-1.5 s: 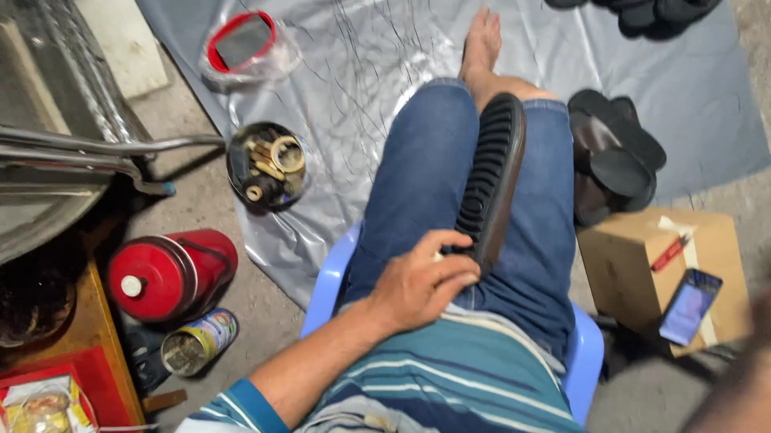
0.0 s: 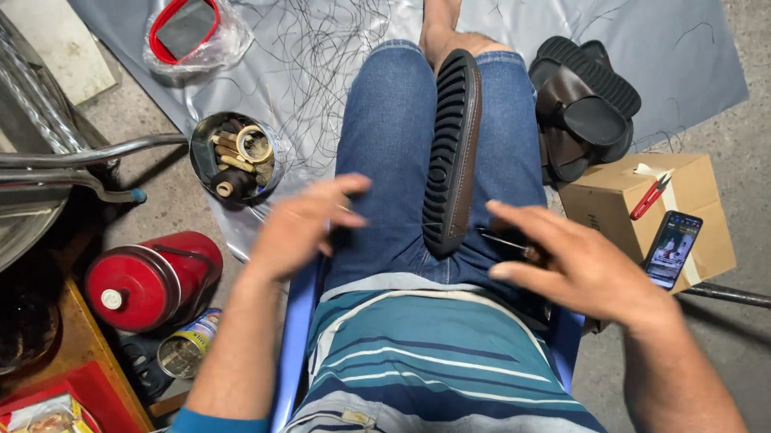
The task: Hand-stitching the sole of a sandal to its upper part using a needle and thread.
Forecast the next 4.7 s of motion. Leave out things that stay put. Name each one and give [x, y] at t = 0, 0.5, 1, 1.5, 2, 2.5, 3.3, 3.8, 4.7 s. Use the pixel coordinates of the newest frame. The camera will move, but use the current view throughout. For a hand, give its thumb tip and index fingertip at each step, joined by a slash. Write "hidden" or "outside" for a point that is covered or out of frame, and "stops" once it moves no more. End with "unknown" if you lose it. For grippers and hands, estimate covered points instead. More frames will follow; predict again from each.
stitching awl needle: [508, 243] [466, 221] [464, 221] [461, 215] [460, 224] [475, 225] [499, 226] [494, 224] [484, 219]
left hand: [338, 198]/[361, 193] [450, 248]/[440, 218] [448, 244]/[441, 221] [450, 239]/[453, 222] [406, 260]/[416, 252] [424, 247]/[468, 214] [458, 256]/[464, 248] [432, 254]/[447, 239] [417, 239]/[439, 219]
right hand: [505, 257]/[491, 210] [500, 232]/[463, 211] [494, 239]/[463, 209] [475, 225]/[466, 215] [479, 233]/[463, 227] [504, 262]/[472, 228] [490, 241]/[498, 236] [720, 236]/[716, 194] [468, 211]/[468, 213]

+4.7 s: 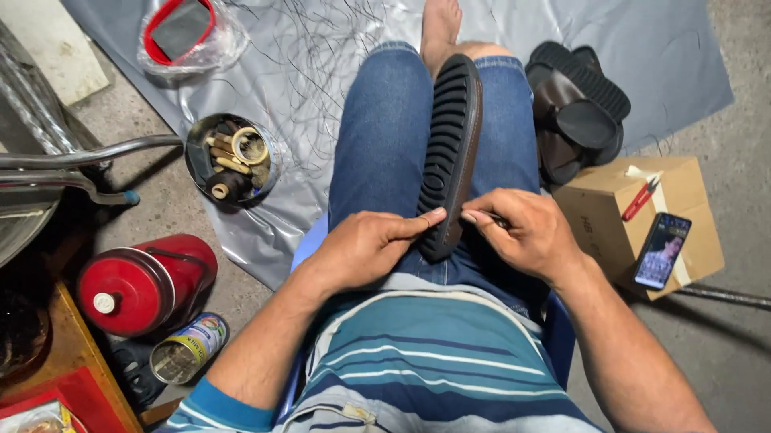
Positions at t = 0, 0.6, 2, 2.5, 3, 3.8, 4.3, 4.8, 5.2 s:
stitching awl needle: [484, 218] [462, 221] [463, 221] hidden hidden hidden [500, 234] [466, 238] [471, 235]
black stitching thread: hidden hidden hidden hidden hidden hidden [474, 230] [445, 235] hidden
left hand: [418, 239]/[439, 219] [439, 247]/[432, 216] [452, 248]/[450, 221] [444, 259]/[442, 236] [395, 255]/[401, 250] [418, 247]/[465, 211] [463, 231]/[469, 222] [444, 260]/[452, 252] [437, 260]/[446, 246]
right hand: [468, 210]/[468, 213] [500, 235]/[461, 213] [482, 235]/[467, 224] [486, 247]/[463, 231] [476, 249]/[459, 238] [520, 262]/[482, 226] [497, 246]/[484, 206] [475, 249]/[480, 238] [711, 201]/[710, 199]

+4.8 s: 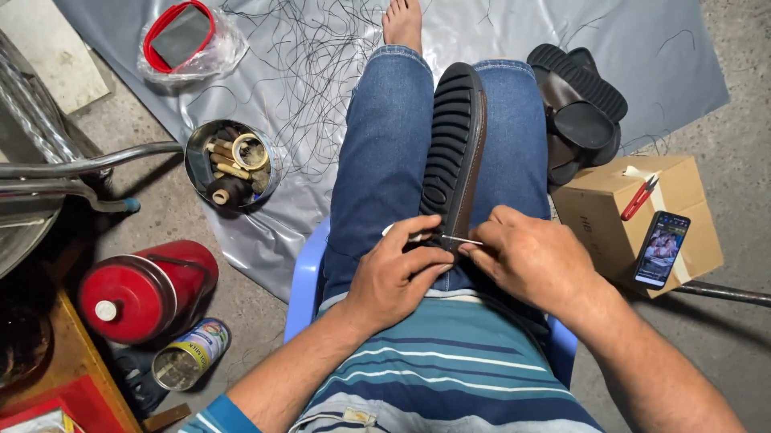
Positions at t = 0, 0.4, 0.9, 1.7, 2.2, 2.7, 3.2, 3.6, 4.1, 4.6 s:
stitching awl needle: [464, 241] [469, 238] [477, 234] [479, 232] [464, 234] [457, 230] [477, 232] [468, 231] [533, 225] [535, 247]
black stitching thread: [443, 238] hidden hidden hidden hidden hidden hidden [448, 228] [501, 225] [501, 228]
left hand: [442, 262]/[450, 254] [435, 262]/[445, 249] [414, 350]/[429, 353] [299, 196]/[293, 190] [448, 256]/[446, 231] [442, 250]/[444, 232] [395, 254]/[401, 249] [439, 233]/[447, 218] [423, 252]/[475, 220] [484, 243]/[486, 234]
right hand: [473, 251]/[478, 241] [703, 203]/[702, 201] [467, 230]/[463, 225] [510, 248]/[484, 226] [497, 247]/[469, 232] [477, 240]/[461, 227] [486, 242]/[477, 227] [485, 247]/[472, 229] [573, 257]/[530, 219] [540, 270]/[523, 198]

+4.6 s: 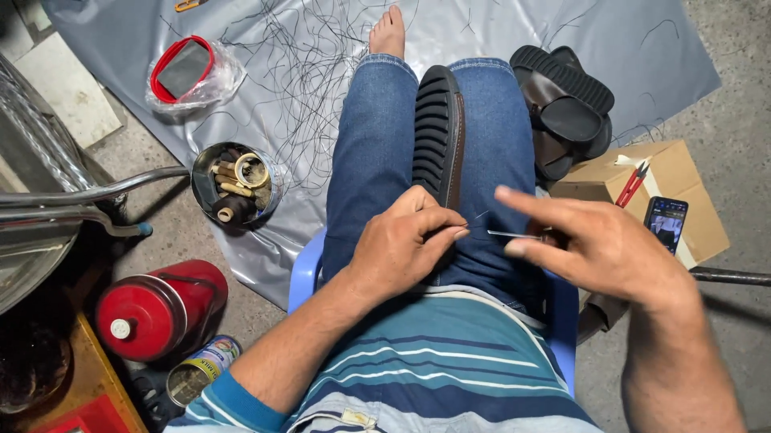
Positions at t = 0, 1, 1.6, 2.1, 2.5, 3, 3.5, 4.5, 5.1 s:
brown sandal with black ribbed sole: [438, 147] [436, 169] [434, 168] [434, 168] [434, 168] [436, 161] [434, 157] [426, 155] [437, 163]
stitching awl needle: [513, 235] hidden [472, 228] [485, 232] [447, 223] [449, 224] [448, 222] [443, 219] [479, 221]
left hand: [462, 233]/[464, 225] [417, 256]/[432, 231] [427, 294]/[429, 249] [368, 233]/[388, 226] [382, 226]/[375, 199] [432, 248]/[428, 228] [432, 243]/[430, 223] [409, 247]/[419, 243] [430, 237]/[454, 204]
right hand: [520, 256]/[498, 188] [683, 149]/[661, 156] [452, 213]/[450, 211] [468, 239]/[463, 215] [489, 239]/[453, 220] [485, 240]/[450, 219] [468, 227]/[450, 219] [463, 223]/[452, 221] [541, 246]/[500, 205]

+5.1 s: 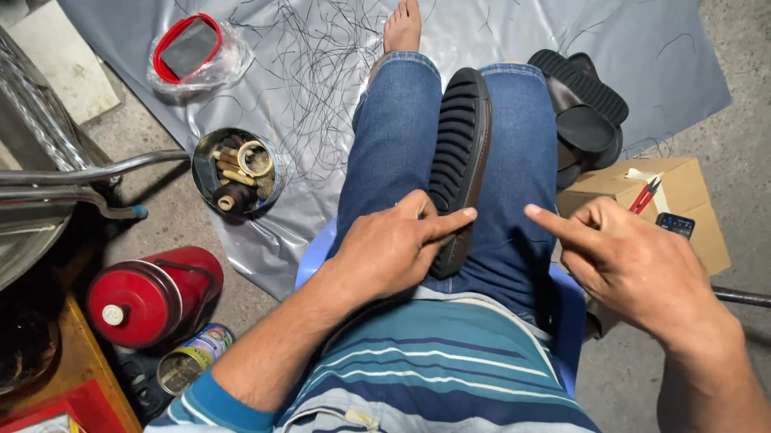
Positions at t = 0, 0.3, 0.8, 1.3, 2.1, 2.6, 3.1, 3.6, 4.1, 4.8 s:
brown sandal with black ribbed sole: [460, 166] [464, 149] [460, 162] [462, 171] [461, 166] [458, 173] [462, 164] [461, 158] [459, 158] [455, 154]
stitching awl needle: [499, 229] [517, 231] [473, 238] [484, 234] [503, 227] [478, 221] [468, 222] hidden hidden [461, 211]
black stitching thread: hidden [497, 230] [459, 234] [467, 233] hidden hidden hidden hidden hidden hidden
left hand: [448, 242]/[475, 210] [482, 240]/[488, 222] [442, 250]/[451, 242] [436, 248]/[449, 225] [431, 238]/[452, 212] [343, 184]/[337, 168] [453, 252]/[447, 223] [451, 246]/[451, 225] [446, 246]/[444, 224] [449, 237]/[447, 217]
right hand: [559, 258]/[520, 213] [542, 260]/[513, 210] [476, 247]/[481, 239] [640, 177]/[639, 181] [479, 218]/[473, 212] [516, 245]/[486, 216] [510, 237]/[470, 216] [491, 238]/[472, 214] [500, 242]/[468, 213] [479, 222]/[467, 212]

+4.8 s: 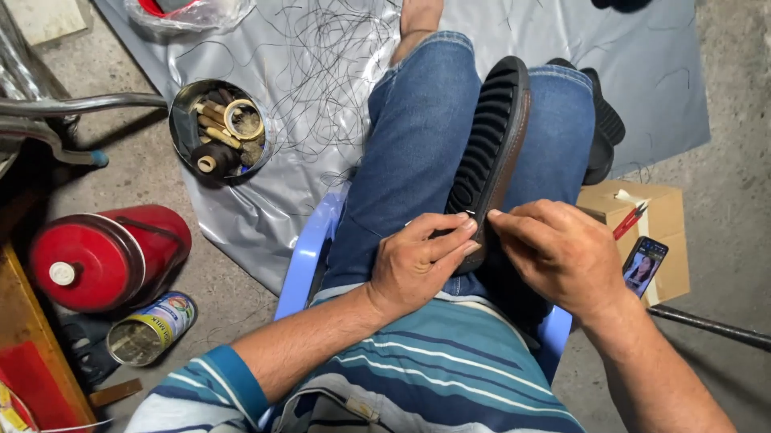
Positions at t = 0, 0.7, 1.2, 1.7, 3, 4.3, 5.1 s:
brown sandal with black ribbed sole: [490, 156] [490, 174] [492, 169] [502, 153] [500, 175] [494, 177] [495, 171]
stitching awl needle: [484, 215] hidden hidden [538, 223] hidden hidden hidden
black stitching thread: hidden hidden hidden [527, 227] [481, 230] hidden hidden
left hand: [471, 242]/[475, 221] [424, 261]/[436, 257] [442, 245]/[500, 216] [504, 259]/[511, 225] [450, 256]/[469, 219] [429, 206]/[420, 179] [471, 248]/[472, 223]
right hand: [500, 229]/[491, 218] [507, 248]/[492, 233] [508, 260]/[488, 236] [583, 269]/[546, 221] [587, 240]/[598, 204] [527, 261]/[511, 216] [525, 255]/[496, 219]

